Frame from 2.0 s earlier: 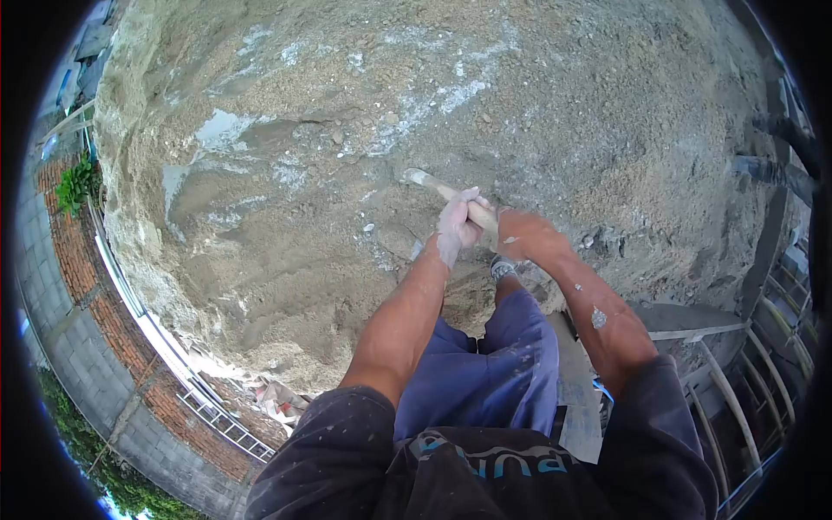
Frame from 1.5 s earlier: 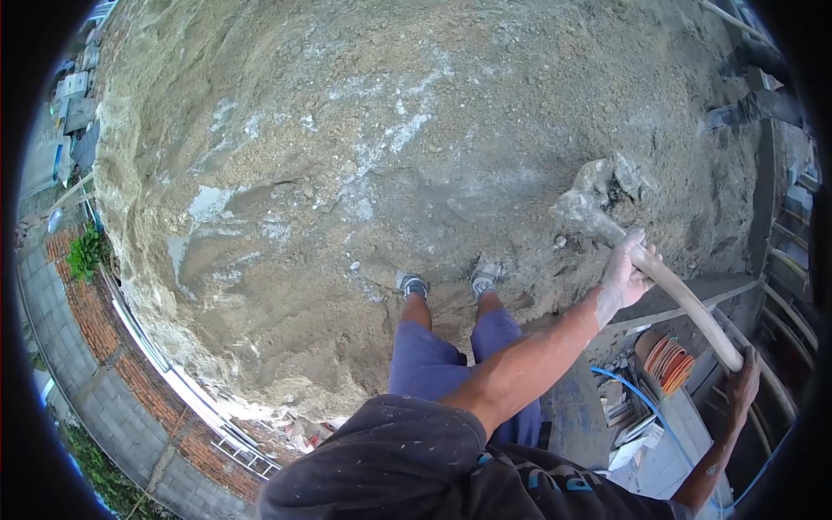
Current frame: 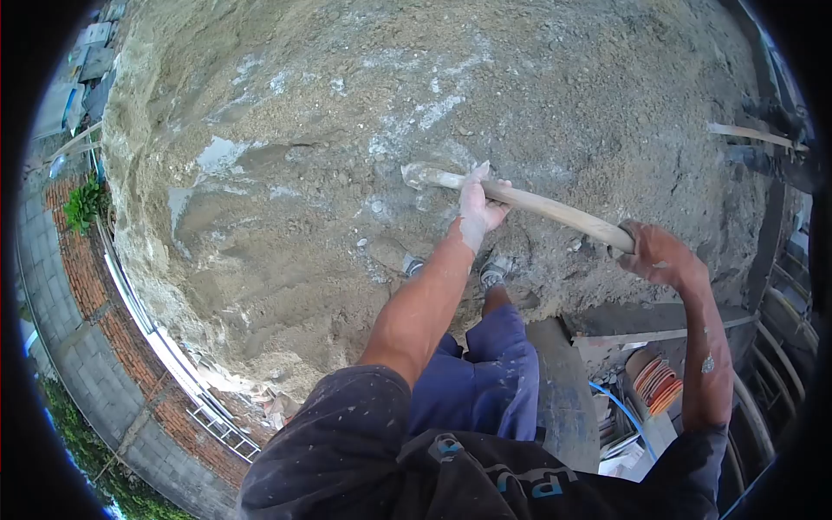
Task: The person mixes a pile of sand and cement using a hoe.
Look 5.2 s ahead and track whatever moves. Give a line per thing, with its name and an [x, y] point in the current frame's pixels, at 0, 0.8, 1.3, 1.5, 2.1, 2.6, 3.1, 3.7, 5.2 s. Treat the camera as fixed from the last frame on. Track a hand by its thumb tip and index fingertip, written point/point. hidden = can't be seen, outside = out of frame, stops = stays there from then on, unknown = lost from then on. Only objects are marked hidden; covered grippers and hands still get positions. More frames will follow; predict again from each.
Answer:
wooden-handled hoe: [501, 194] [309, 267] [192, 228] [252, 202] [396, 195] [677, 266] [344, 266] [317, 192] [325, 264]
left hand: [485, 165]/[493, 177] [292, 249]/[293, 256] [229, 216]/[234, 223] [295, 198]/[297, 204] [422, 187]/[423, 193] [669, 237]/[670, 247] [313, 238]/[316, 248] [352, 198]/[354, 201] [305, 241]/[310, 250]
right hand: [625, 263]/[627, 239] [463, 277]/[461, 264] [295, 241]/[295, 232] [345, 222]/[346, 217] [468, 240]/[472, 234] [754, 365]/[757, 354] [472, 300]/[469, 289] [389, 235]/[392, 229] [436, 315]/[436, 293]

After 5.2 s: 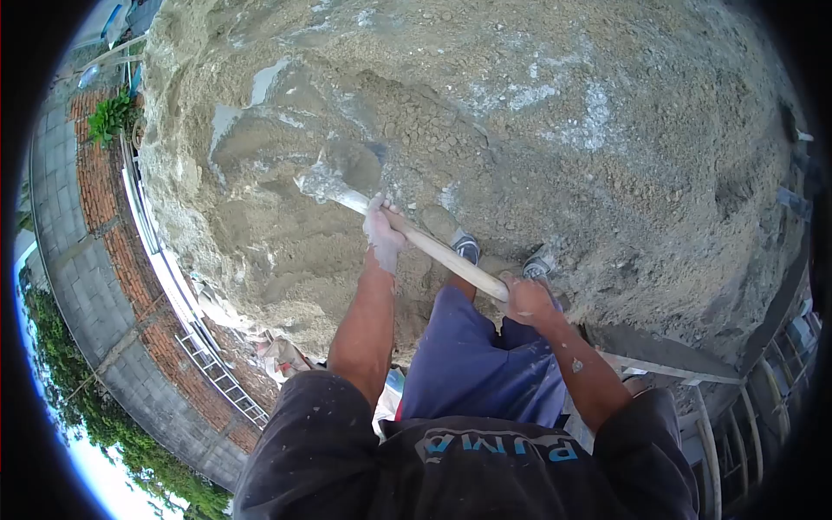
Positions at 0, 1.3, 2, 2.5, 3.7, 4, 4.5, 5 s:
wooden-handled hoe: [397, 224] [607, 268] [163, 152] [252, 135] [302, 123] [179, 131] [212, 151] [316, 134]
left hand: [377, 193]/[380, 204] [636, 275]/[630, 288] [185, 135]/[191, 141] [291, 140]/[293, 147] [334, 142]/[337, 154] [205, 123]/[208, 134] [250, 135]/[255, 142] [350, 155]/[350, 163]
right hand: [503, 302]/[506, 280] [642, 415]/[656, 397] [266, 189]/[271, 159] [358, 208]/[371, 182] [362, 238]/[371, 231] [240, 230]/[247, 222] [246, 230]/[255, 229] [372, 260]/[381, 250]

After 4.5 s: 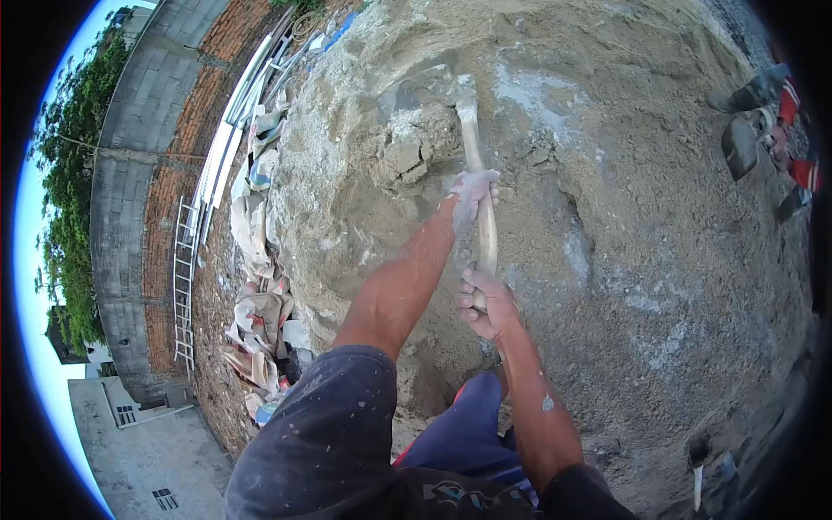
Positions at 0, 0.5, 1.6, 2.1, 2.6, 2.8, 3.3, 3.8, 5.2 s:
wooden-handled hoe: [474, 162] [532, 226] [507, 241] [526, 270] [586, 341] [628, 416] [572, 361] [510, 272] [496, 260]
left hand: [500, 180]/[496, 188] [546, 270]/[539, 274] [527, 255]/[520, 262] [541, 292]/[536, 294] [593, 329]/[588, 334] [641, 407]/[634, 410] [589, 362]/[582, 364] [527, 326]/[522, 332] [521, 259]/[516, 266]
right hand: [469, 274]/[471, 277] [496, 355]/[505, 352] [505, 359]/[521, 349] [530, 361]/[541, 354] [602, 422]/[610, 414] outside/[628, 514] [596, 474]/[607, 466] [504, 363]/[505, 367] [539, 376]/[552, 361]

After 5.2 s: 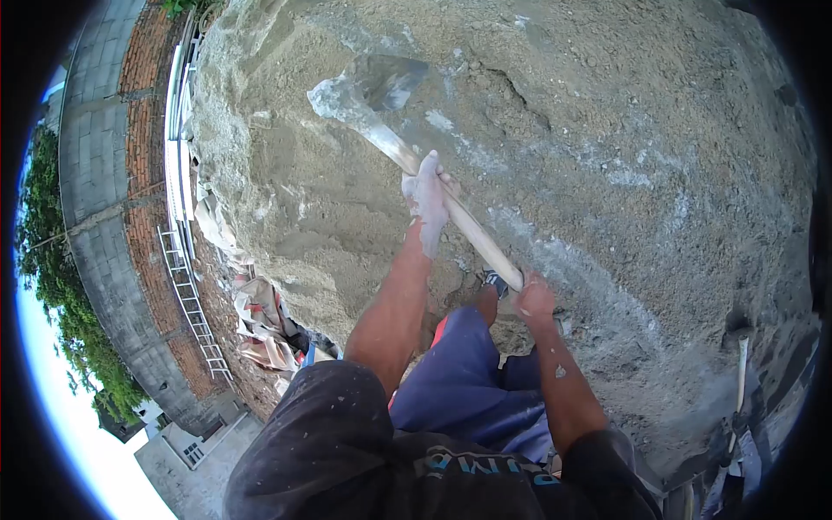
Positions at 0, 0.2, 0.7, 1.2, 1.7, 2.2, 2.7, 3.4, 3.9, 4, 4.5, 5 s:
wooden-handled hoe: [411, 166] [417, 156] [551, 209] [637, 408] [433, 163] [511, 227] [651, 343] [499, 224] [555, 272] [583, 283] [672, 386] [518, 263]
left hand: [435, 155]/[433, 165] [449, 164]/[448, 173] [568, 211]/[565, 216] [658, 412]/[651, 420] [469, 201]/[453, 206] [524, 250]/[522, 252] [662, 325]/[655, 332] [525, 256]/[520, 267] [569, 298]/[566, 302] [598, 310]/[593, 313] [688, 393]/[679, 397] [538, 259]/[533, 269]
right hand: [513, 289]/[524, 268] [491, 259]/[503, 244] [590, 322]/[600, 318] outside [477, 302]/[482, 301] [518, 304]/[522, 315] [628, 470]/[628, 471] [510, 358]/[513, 356] [561, 346]/[565, 349] [586, 356]/[590, 360] [608, 510]/[618, 505] [549, 388]/[561, 371]

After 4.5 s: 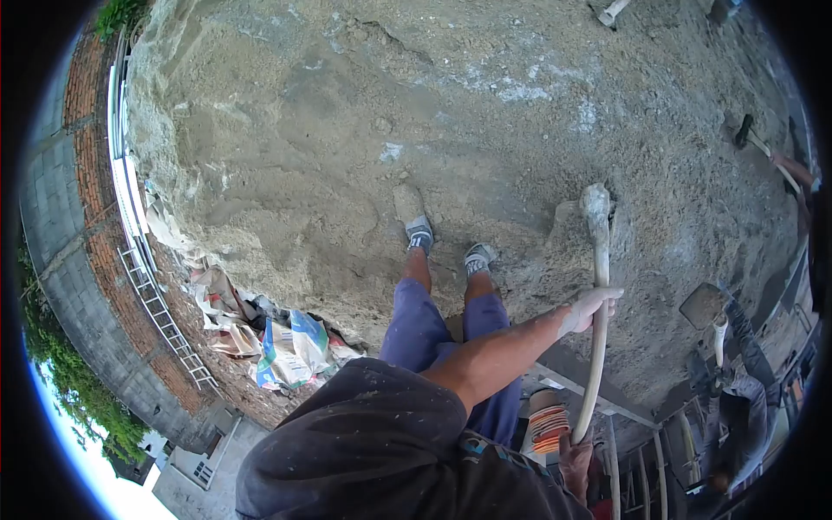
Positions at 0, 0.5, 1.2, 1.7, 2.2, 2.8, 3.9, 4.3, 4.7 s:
wooden-handled hoe: [602, 286] [392, 176] [539, 227] [517, 306] hidden hidden hidden hidden [324, 249]
left hand: [621, 289]/[612, 297] [416, 171]/[412, 182] [565, 244]/[559, 248] [525, 230]/[511, 252] [263, 198]/[256, 213] [248, 209]/[240, 222] [243, 239]/[240, 250] [273, 224]/[269, 236] [276, 221]/[271, 234]
right hand: [566, 437]/[577, 431] [444, 292]/[460, 276] [564, 354]/[572, 345] [525, 432]/[543, 414] [525, 392]/[526, 389] [499, 374]/[503, 367] [471, 401]/[469, 398] [456, 398]/[452, 399] [467, 390]/[472, 381]

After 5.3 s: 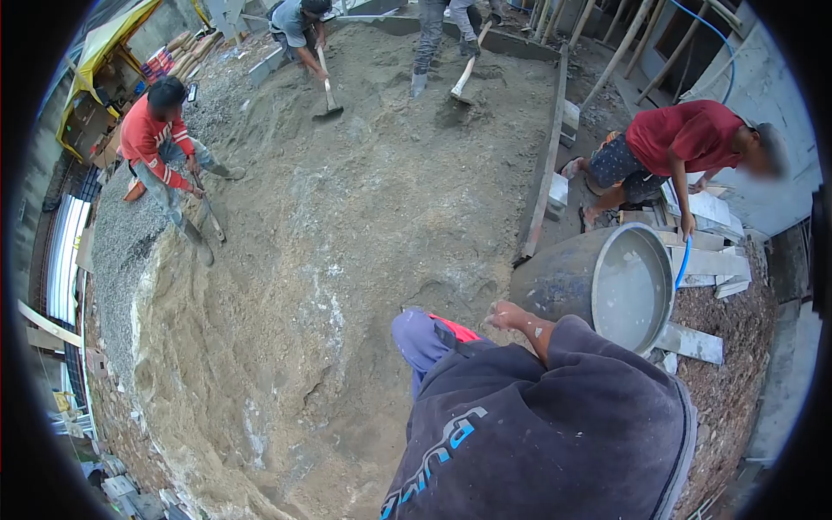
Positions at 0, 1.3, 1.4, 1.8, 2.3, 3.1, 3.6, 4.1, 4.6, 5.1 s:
wooden-handled hoe: hidden hidden hidden hidden [425, 464] [370, 480] [228, 492] [232, 455] [269, 354] [329, 276]
left hand: [378, 437]/[383, 439] [382, 440]/[388, 441] [383, 441]/[389, 443] [392, 451]/[397, 451] [437, 460]/[443, 460] [358, 478]/[365, 475] [237, 481]/[242, 492] [244, 443]/[248, 444] [285, 336]/[288, 338] [345, 263]/[349, 269]
right hand: [487, 321]/[495, 324] [481, 323]/[486, 325] [477, 321]/[483, 322] [477, 321]/[481, 320] [471, 313]/[478, 315] [373, 323]/[375, 319] [299, 469]/[286, 455] [246, 458]/[249, 456] [276, 350]/[279, 350] [384, 297]/[380, 285]

